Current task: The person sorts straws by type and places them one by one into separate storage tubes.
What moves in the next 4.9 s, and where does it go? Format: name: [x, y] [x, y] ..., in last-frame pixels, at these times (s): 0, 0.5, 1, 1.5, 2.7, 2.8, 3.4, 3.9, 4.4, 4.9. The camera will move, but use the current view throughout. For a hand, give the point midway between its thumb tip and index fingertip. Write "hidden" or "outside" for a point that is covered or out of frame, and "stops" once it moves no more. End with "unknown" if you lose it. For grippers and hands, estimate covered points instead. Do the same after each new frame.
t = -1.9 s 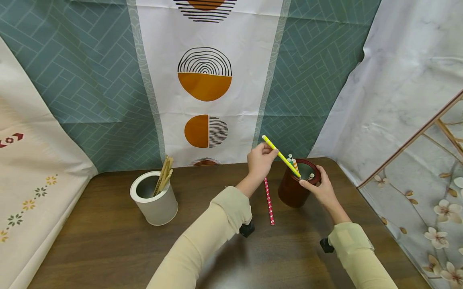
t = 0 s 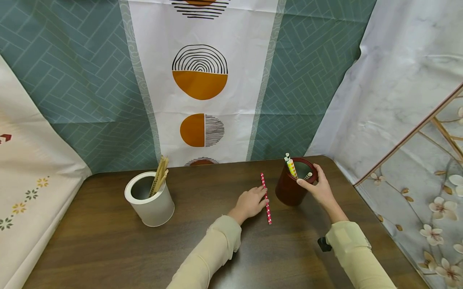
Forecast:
red straw with white pattern: [266, 198] [266, 201] [259, 211] [249, 215] [245, 215] [245, 215] [250, 201] [260, 175] [266, 153] [277, 154]
left hand: [266, 195] [269, 211] [262, 220] [252, 215] [246, 201] [245, 201] [245, 182] [249, 157] [253, 140] [267, 142]

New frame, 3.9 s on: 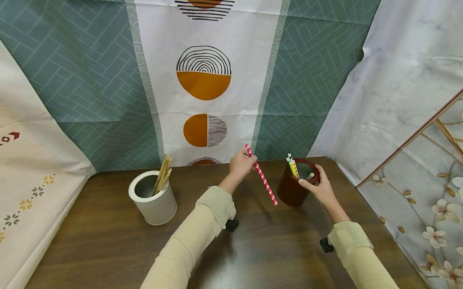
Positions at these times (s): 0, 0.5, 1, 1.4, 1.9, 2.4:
red straw with white pattern: [262, 175] [268, 154] [279, 154] [286, 160] [292, 169] [294, 171]
left hand: [251, 157] [256, 141] [269, 143] [278, 149] [286, 159] unknown

